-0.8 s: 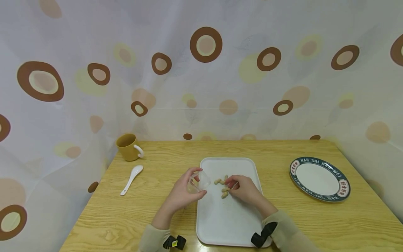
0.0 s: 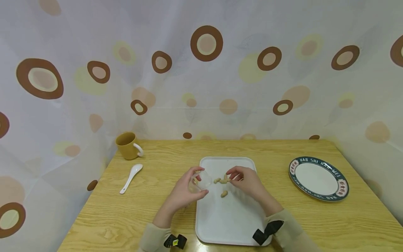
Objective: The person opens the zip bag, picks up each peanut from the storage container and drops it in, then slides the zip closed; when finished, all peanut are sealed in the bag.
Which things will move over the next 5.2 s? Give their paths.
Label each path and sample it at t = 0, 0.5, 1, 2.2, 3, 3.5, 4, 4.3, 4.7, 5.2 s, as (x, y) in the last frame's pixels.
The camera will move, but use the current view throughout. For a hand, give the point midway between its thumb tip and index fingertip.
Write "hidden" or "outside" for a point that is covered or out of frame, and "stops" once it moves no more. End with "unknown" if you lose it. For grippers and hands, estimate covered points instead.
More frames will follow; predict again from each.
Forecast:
peanut in shell: (229, 180) (217, 176) (211, 185) hidden hidden hidden hidden hidden hidden hidden
peanut in shell: (224, 194) (224, 194) (224, 194) (224, 194) (224, 195) (225, 186) (217, 179) (211, 180) hidden hidden
right hand: (232, 176) (225, 173) (219, 175) (229, 187) (230, 191) (230, 183) (223, 176) (217, 178) (222, 175) (229, 176)

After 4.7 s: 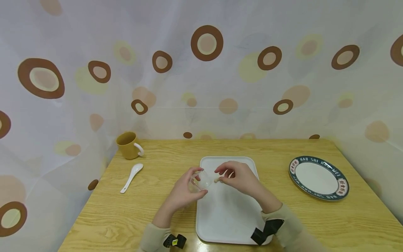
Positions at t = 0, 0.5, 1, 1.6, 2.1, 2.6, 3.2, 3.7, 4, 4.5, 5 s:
peanut in shell: (223, 181) (223, 181) (223, 181) (223, 184) (220, 174) (211, 175) hidden hidden hidden hidden hidden
right hand: (222, 174) (230, 175) (229, 178) (228, 182) (225, 173) (217, 174) (221, 172) (230, 173) stops

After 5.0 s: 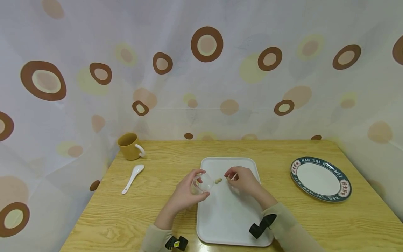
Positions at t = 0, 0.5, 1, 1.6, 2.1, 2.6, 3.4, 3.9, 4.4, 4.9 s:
peanut in shell: (228, 178) (216, 176) hidden hidden hidden hidden hidden hidden hidden hidden
right hand: (230, 177) (220, 175) (215, 176) (224, 177) (225, 178) (226, 185) (222, 175) (217, 175) (214, 180) (210, 189)

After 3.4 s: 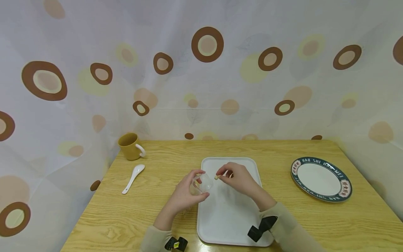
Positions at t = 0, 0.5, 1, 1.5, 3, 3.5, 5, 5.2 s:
clear zip bag: (202, 183) (204, 184) (204, 184) (202, 184) (208, 188) (212, 187) (214, 193) (215, 194)
left hand: (212, 181) (214, 181) (214, 181) (212, 179) (202, 172) (204, 175) (215, 180) (217, 181)
right hand: (222, 175) (218, 175) (215, 180) (210, 189) (224, 173) (229, 172) (220, 177) (219, 178)

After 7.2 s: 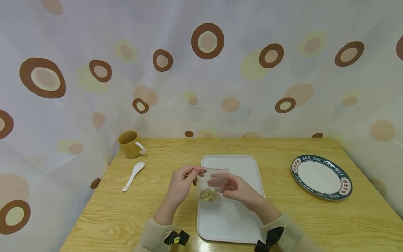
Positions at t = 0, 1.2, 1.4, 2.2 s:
clear zip bag: (211, 185) (209, 174) (206, 174) (177, 180)
left hand: (207, 168) (211, 174) (207, 175) (178, 178)
right hand: (219, 179) (223, 175) (226, 175) (233, 174)

